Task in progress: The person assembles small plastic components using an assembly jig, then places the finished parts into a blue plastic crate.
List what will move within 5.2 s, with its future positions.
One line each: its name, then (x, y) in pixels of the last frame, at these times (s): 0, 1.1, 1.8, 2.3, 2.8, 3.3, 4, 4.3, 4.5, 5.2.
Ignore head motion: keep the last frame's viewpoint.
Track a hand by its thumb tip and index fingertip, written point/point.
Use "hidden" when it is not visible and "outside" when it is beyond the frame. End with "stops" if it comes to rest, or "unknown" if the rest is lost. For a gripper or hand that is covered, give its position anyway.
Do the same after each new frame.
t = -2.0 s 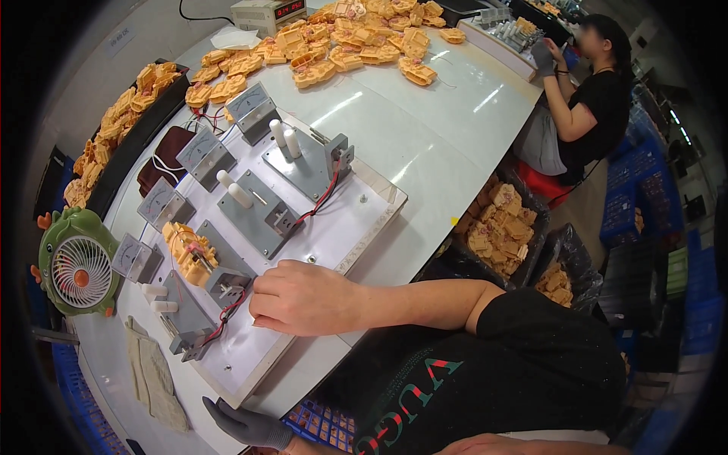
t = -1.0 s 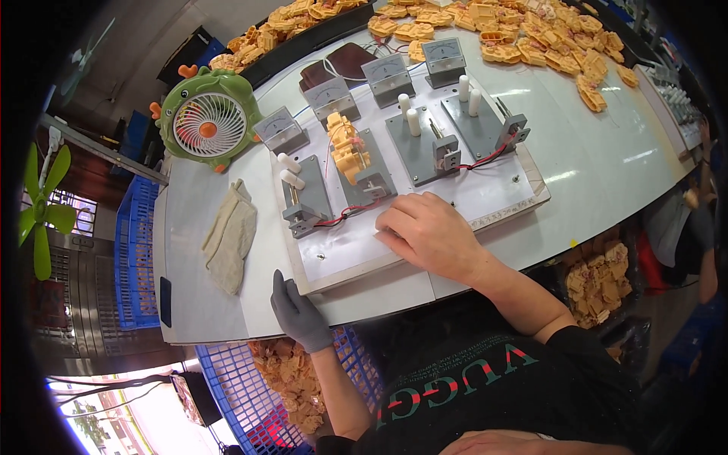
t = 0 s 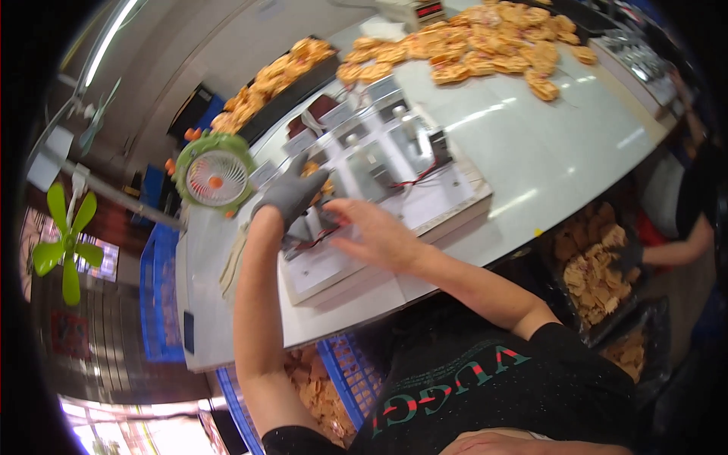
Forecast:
yellow plastic gearbox component: (320, 182) (577, 292) hidden hidden hidden hidden hidden hidden hidden hidden
yellow plastic gearbox component: (543, 88) (543, 88) (543, 88) (551, 154) (410, 328) (234, 248) (295, 175) (312, 181) stops
left hand: (325, 174)/(303, 156) (491, 298)/(496, 260) (461, 284)/(465, 264) (456, 281)/(460, 259) (379, 329)/(375, 277) (214, 273)/(200, 249) (307, 180)/(282, 159) (310, 184)/(301, 168) (300, 190)/(295, 175) (267, 304)/(254, 295)
right hand: (336, 243)/(330, 207) (580, 296)/(571, 291) (551, 104)/(560, 86) (558, 182)/(565, 170) (454, 345)/(449, 326) (356, 259)/(347, 224) (337, 246)/(331, 224) (339, 246)/(337, 225) (329, 249)/(324, 224) (327, 243)/(329, 233)

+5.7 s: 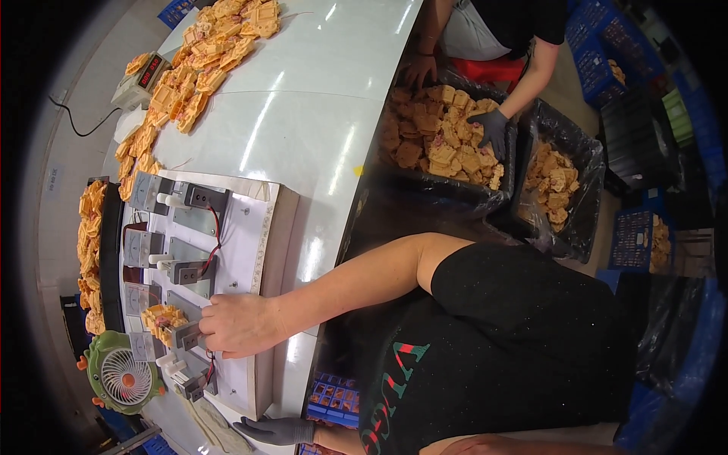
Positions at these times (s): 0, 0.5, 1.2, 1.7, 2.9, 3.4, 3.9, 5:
left hand: (246, 424)/(232, 423) (255, 414)/(236, 416) (260, 415)/(245, 417) stops
right hand: (227, 358)/(224, 344) (236, 343)/(233, 334) stops

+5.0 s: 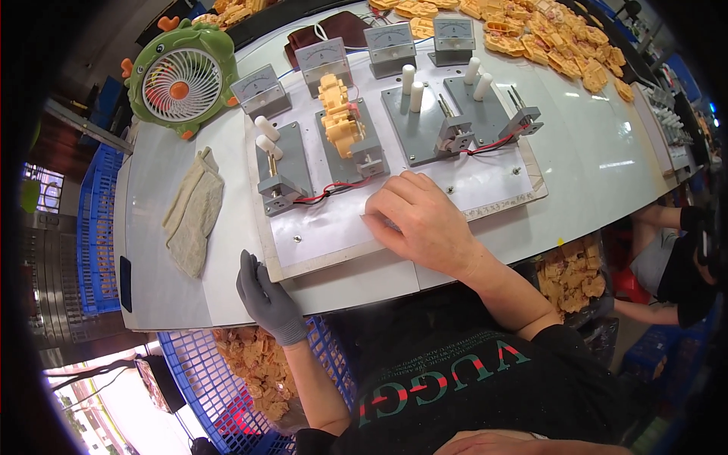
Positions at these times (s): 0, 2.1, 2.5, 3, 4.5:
black lined bin full of yellow parts: (570, 276) (569, 263) (558, 260) (558, 261) (557, 204)
left hand: (259, 271)/(245, 254) (551, 307)/(555, 296) (485, 272)/(484, 267) (478, 253)/(476, 243) (508, 224)/(497, 209)
right hand: (374, 218)/(380, 213) (517, 274)/(516, 273) (506, 272)/(507, 267) (525, 258)/(525, 255) (570, 242)/(570, 244)

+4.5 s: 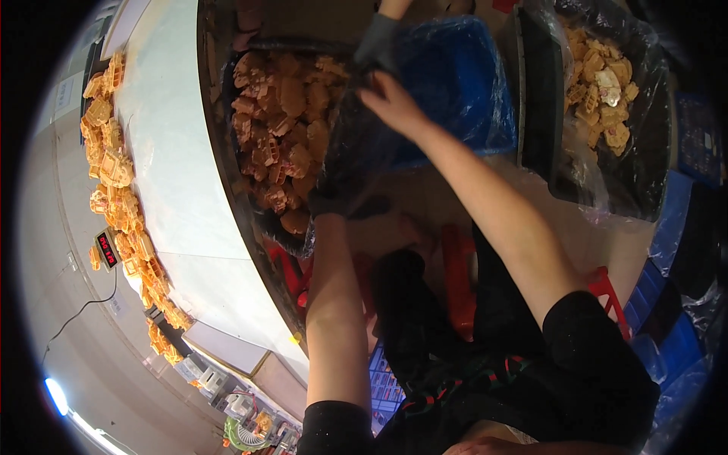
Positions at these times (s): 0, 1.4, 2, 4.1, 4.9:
black lined bin full of yellow parts: (293, 136) (261, 157) (257, 155) (276, 152) hidden
blue crate with clear plastic liner: (446, 91) (446, 91) (408, 91) (404, 65) (419, 93)
left hand: (342, 178)/(330, 176) (286, 184)/(274, 193) (284, 179)/(273, 188) (287, 170)/(276, 174) (414, 168)/(429, 158)
right hand: (356, 94)/(368, 75) (406, 191)/(406, 186) (442, 148)/(445, 154) (488, 86)/(490, 79) (445, 133)/(463, 128)

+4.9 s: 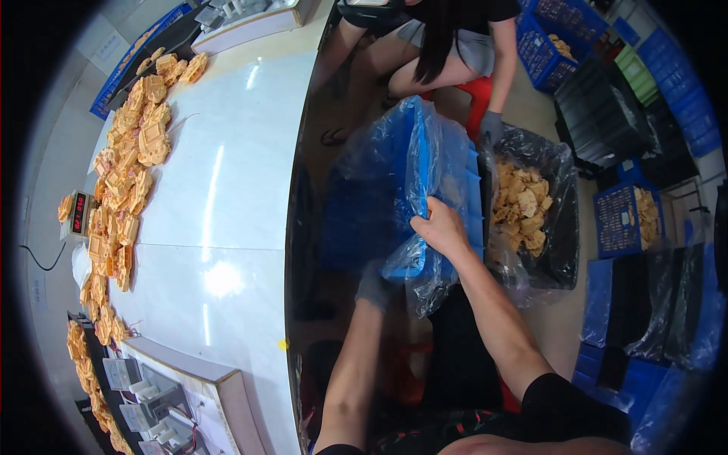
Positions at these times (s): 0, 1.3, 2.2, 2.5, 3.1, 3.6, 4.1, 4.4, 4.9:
black lined bin full of yellow parts: hidden hidden (337, 201) (336, 194) (344, 207) (354, 226) (379, 211) stops
blue crate with clear plastic liner: (404, 196) (532, 249) (537, 249) (534, 245) (527, 243) (526, 244) (528, 251) (540, 250) (554, 248)
left hand: (382, 260)/(394, 255) (418, 234)/(404, 220) (306, 249)/(316, 239) (302, 246)/(306, 239) (317, 268)/(322, 262) (367, 273)/(373, 267) (366, 249)/(374, 246) (372, 248)/(380, 245) (376, 248)/(385, 247)
right hand: (418, 219)/(429, 219) (612, 326)/(613, 306) (605, 332)/(608, 329) (608, 331)/(609, 328) (603, 331)/(605, 328) (602, 334)/(604, 331) (604, 338)/(609, 336) (606, 341)/(610, 340) (614, 344)/(615, 345)

